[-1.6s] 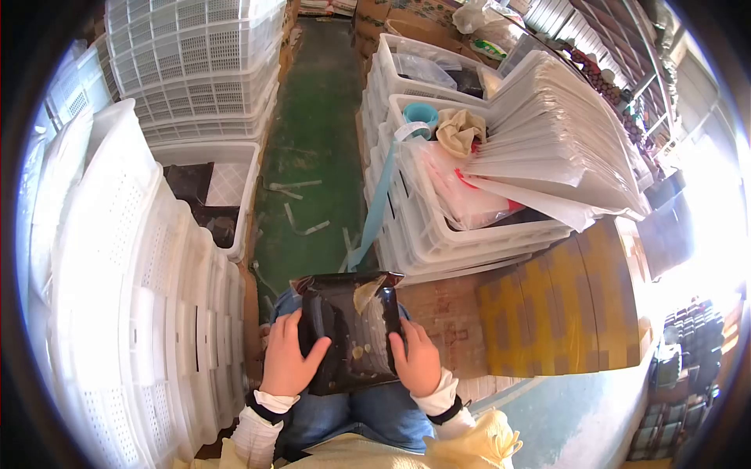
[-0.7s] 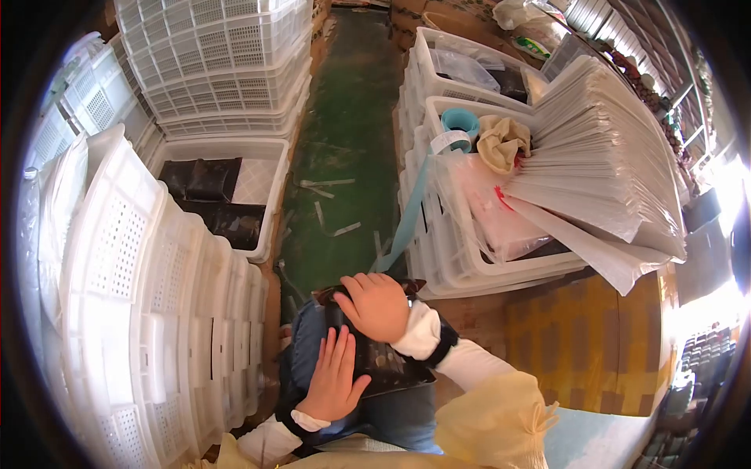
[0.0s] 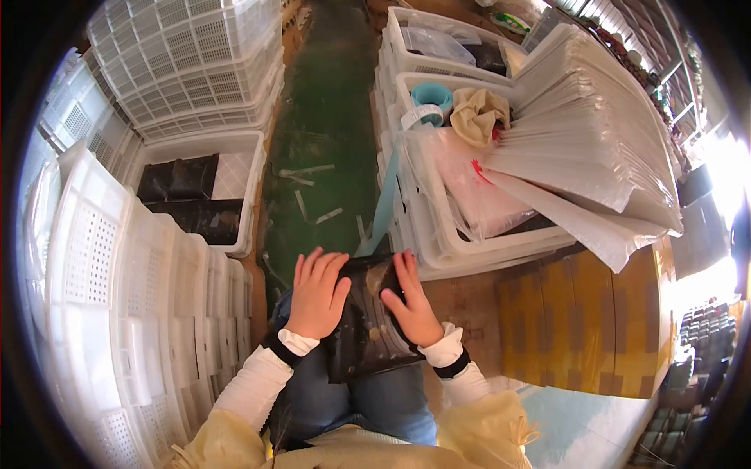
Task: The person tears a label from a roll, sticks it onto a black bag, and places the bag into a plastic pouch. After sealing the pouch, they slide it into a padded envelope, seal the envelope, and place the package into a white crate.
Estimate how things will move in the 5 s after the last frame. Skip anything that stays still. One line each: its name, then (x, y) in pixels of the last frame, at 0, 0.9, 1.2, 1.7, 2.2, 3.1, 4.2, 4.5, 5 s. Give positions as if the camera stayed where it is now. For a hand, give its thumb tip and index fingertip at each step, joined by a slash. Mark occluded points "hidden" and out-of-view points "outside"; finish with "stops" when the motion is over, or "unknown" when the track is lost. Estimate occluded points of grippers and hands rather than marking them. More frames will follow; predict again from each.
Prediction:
black bag: (366, 319) (330, 345) (325, 346) (309, 350) stops
white printed label: hidden hidden hidden (403, 127) (396, 138) (393, 171) (354, 192) (367, 182) (386, 178)
left hand: (347, 282)/(342, 258) (335, 388)/(273, 324) (306, 369)/(268, 320) (332, 163)/(331, 152) (372, 170)/(374, 163) (361, 230)/(369, 207) (361, 170)/(364, 165) (359, 201)/(368, 172) (360, 237)/(369, 202)
right hand: (385, 293)/(398, 254) (381, 329)/(389, 303) (373, 205)/(395, 184) (365, 177)/(366, 186) (388, 171)/(398, 159) (370, 210)/(378, 195) (352, 166)/(337, 168) (392, 183)/(385, 186) (375, 214)/(380, 187)

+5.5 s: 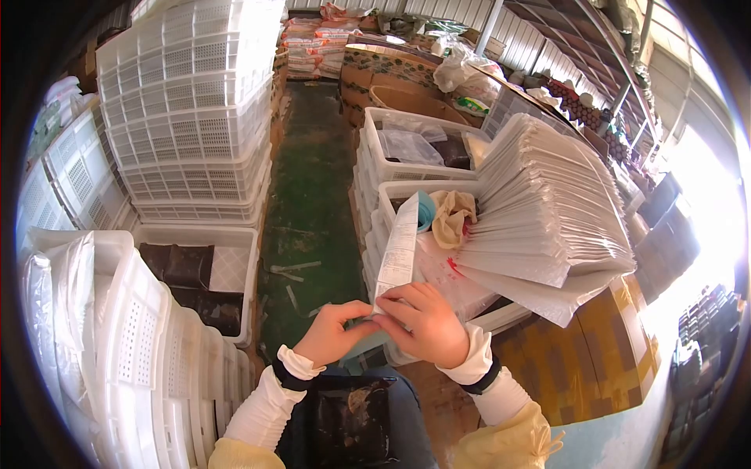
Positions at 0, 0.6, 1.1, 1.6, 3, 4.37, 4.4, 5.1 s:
black bag: (350, 421) (350, 421) (350, 421) (350, 421) (351, 417) (352, 404) stops
white printed label: (390, 291) (405, 284) (364, 355) (358, 399) (351, 425) (350, 409) (350, 406) (358, 402)
left hand: (377, 328)/(378, 313) (369, 322)/(370, 307) (348, 349)/(354, 352) (340, 399)/(343, 396) (339, 418)/(345, 395) (386, 452)/(358, 407) (385, 447)/(357, 402) (387, 427)/(366, 381)
right hand: (385, 321)/(385, 305) (423, 288)/(427, 280) (376, 390)/(370, 384) (373, 399)/(378, 393) (369, 430)/(358, 408) (381, 364)/(375, 365) (381, 361)/(375, 363) (434, 304)/(437, 303)

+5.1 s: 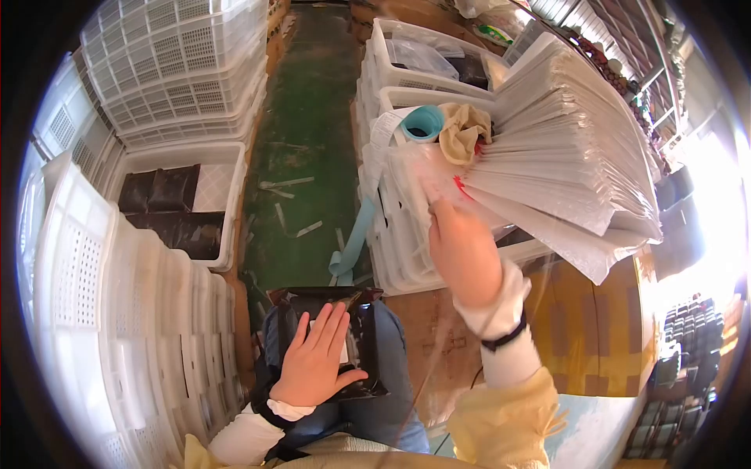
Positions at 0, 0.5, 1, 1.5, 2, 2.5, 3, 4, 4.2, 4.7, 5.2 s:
clear plastic zip pouch: hidden (437, 178) (442, 188) (449, 183) (520, 108) (317, 221) (247, 204) (303, 259) (304, 260) (325, 276) (163, 304)
pinkish pack of plastic pouches: (446, 188) (441, 193) (448, 197) (454, 189) (456, 200) stops
left hand: (364, 376)/(343, 317) (338, 424)/(320, 376) (332, 381)/(317, 333) (337, 410)/(323, 372) (324, 407)/(319, 386) (311, 279)/(291, 181) (262, 214)/(274, 198) unknown
right hand: (434, 226)/(438, 225) (444, 202)/(444, 201) (465, 210)/(474, 207) (485, 173)/(491, 180) (660, 102)/(633, 71) (382, 156)/(360, 169) (287, 275)/(283, 230) (347, 281)/(351, 244) (348, 287)/(350, 252) (355, 297)/(357, 265) (232, 413)/(185, 370)

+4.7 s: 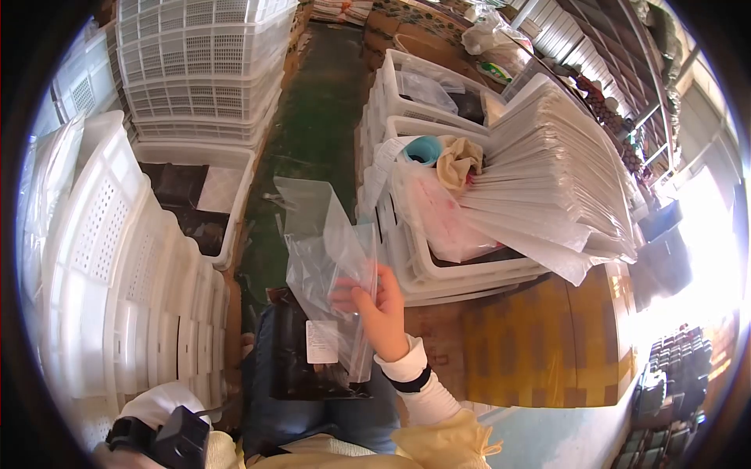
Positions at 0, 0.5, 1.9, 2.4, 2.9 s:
clear plastic zip pouch: (331, 270) (217, 248) hidden hidden hidden
right hand: (356, 291)/(359, 263) (252, 358)/(225, 305) unknown

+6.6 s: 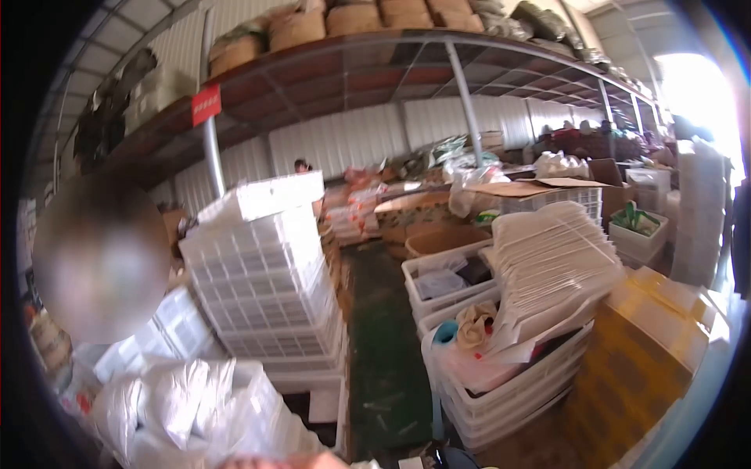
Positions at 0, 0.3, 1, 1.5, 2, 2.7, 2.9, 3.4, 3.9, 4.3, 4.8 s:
clear plastic zip pouch: hidden (370, 445) (381, 408) (392, 399) (386, 407) (391, 415) (386, 404) (385, 398) (385, 396) (394, 426) (377, 431)
left hand: outside (345, 416)/(341, 409) (358, 414)/(349, 404) (396, 413)/(386, 407) (387, 405)/(388, 400) (388, 412)/(389, 414) (358, 400)/(356, 404) (364, 388)/(362, 377) (343, 394)/(349, 385) (358, 437)/(376, 414) outside/(359, 450)
right hand: outside (364, 436)/(362, 438) (413, 401)/(413, 404) (403, 397)/(404, 399) (389, 401)/(390, 403) (392, 408)/(400, 412) (413, 403)/(419, 404) (402, 393)/(393, 382) (419, 391)/(421, 388) (428, 405)/(431, 409) (426, 464)/(440, 446)

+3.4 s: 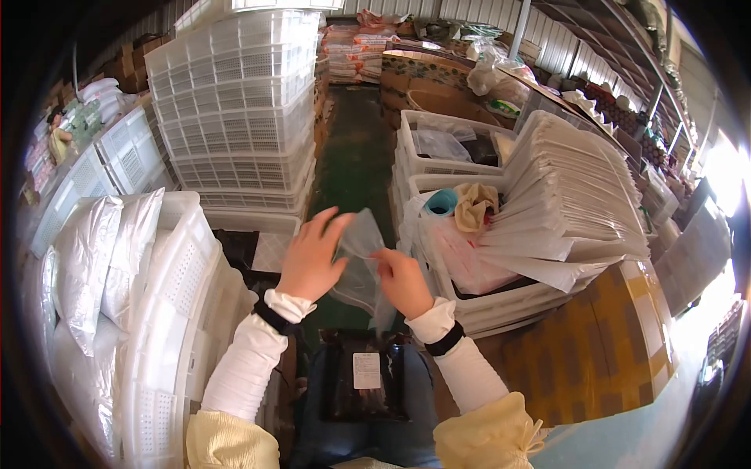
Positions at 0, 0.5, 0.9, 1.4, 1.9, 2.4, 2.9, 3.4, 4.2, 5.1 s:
black bag: (365, 375) (365, 375) (365, 375) (366, 373) (363, 382) (482, 361) hidden hidden (377, 376) (387, 431)
white printed label: (366, 371) (366, 371) (366, 371) (365, 370) (358, 384) (477, 385) outside outside (361, 374) (378, 418)
clear plastic zip pouch: (361, 267) (358, 263) (360, 307) (334, 306) (329, 315) (337, 294) (336, 354) (431, 407) (403, 397) (377, 390)
left hand: (337, 247)/(340, 231) (304, 248)/(314, 237) (314, 316)/(343, 287) (315, 369)/(309, 327) (300, 364)/(312, 332) (287, 293)/(300, 271) (376, 291)/(383, 289) (386, 387)/(380, 289) (353, 383)/(331, 307) (345, 338)/(338, 326)
right hand: (382, 266)/(375, 248) (403, 268)/(404, 264) (405, 287)/(402, 292) (383, 362)/(397, 338) (383, 375)/(387, 355) (533, 371)/(546, 313) (586, 361)/(595, 277) (572, 280)/(565, 195) (446, 358)/(438, 315) (419, 336)/(409, 341)

